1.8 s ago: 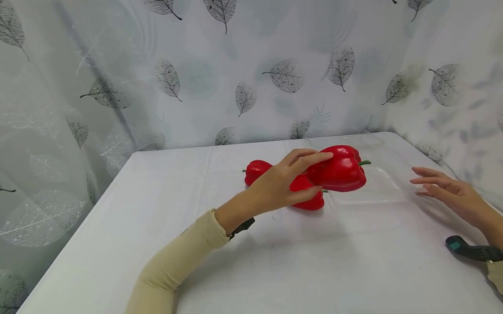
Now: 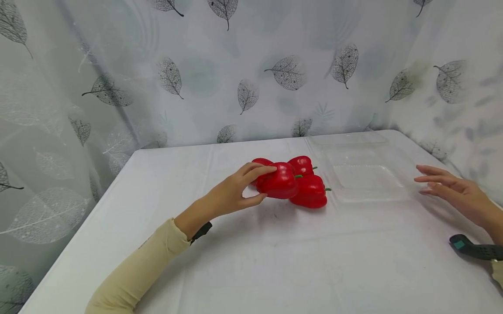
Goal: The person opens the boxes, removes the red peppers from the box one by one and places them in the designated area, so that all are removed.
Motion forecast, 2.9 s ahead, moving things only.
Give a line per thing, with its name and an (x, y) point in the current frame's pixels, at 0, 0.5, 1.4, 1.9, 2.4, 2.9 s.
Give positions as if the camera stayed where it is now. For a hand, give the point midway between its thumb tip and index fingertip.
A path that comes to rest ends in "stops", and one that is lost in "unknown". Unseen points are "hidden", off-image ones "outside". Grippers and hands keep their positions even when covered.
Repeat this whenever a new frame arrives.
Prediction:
red bell pepper: (277, 181) (269, 185) (266, 194) stops
left hand: (272, 184) (265, 188) (263, 195) stops

